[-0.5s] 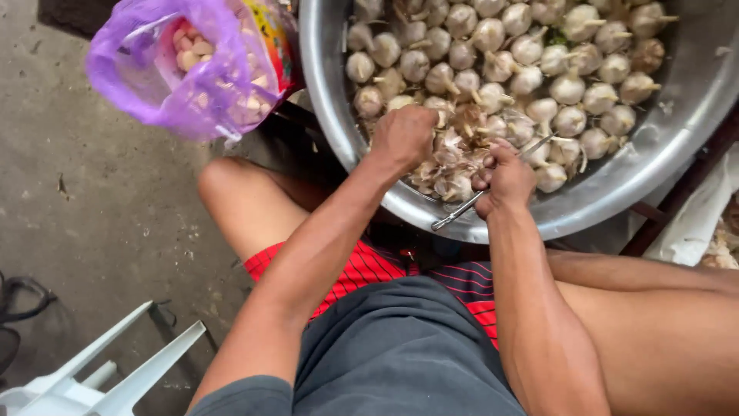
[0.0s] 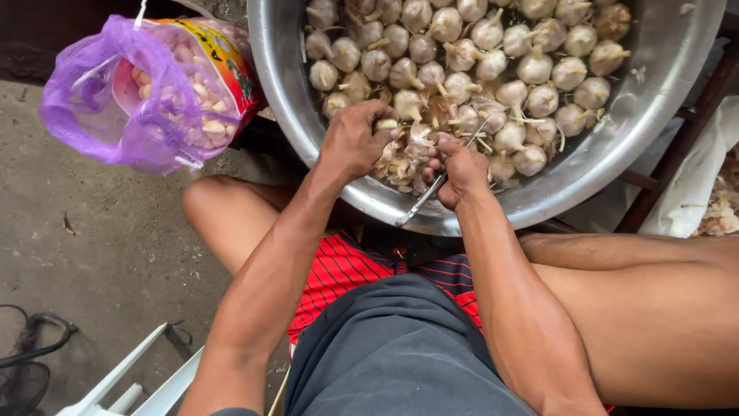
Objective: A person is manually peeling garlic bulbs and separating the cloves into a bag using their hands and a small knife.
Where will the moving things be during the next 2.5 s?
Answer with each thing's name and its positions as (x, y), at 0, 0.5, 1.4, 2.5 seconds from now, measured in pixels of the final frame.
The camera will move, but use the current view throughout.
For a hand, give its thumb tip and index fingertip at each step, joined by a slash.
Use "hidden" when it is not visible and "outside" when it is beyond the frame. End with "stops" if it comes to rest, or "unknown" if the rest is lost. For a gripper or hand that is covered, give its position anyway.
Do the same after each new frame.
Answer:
small metal knife: (441, 177) (432, 180) (441, 165) (462, 157)
white garlic bulb: (365, 111) (365, 111) (405, 141) (429, 130)
left hand: (385, 131)/(388, 119) (120, 93)/(132, 73) (402, 154)/(399, 128) (383, 132)/(385, 115)
right hand: (437, 141)/(442, 136) (408, 155)/(411, 143) (410, 156)/(413, 141) (438, 139)/(437, 126)

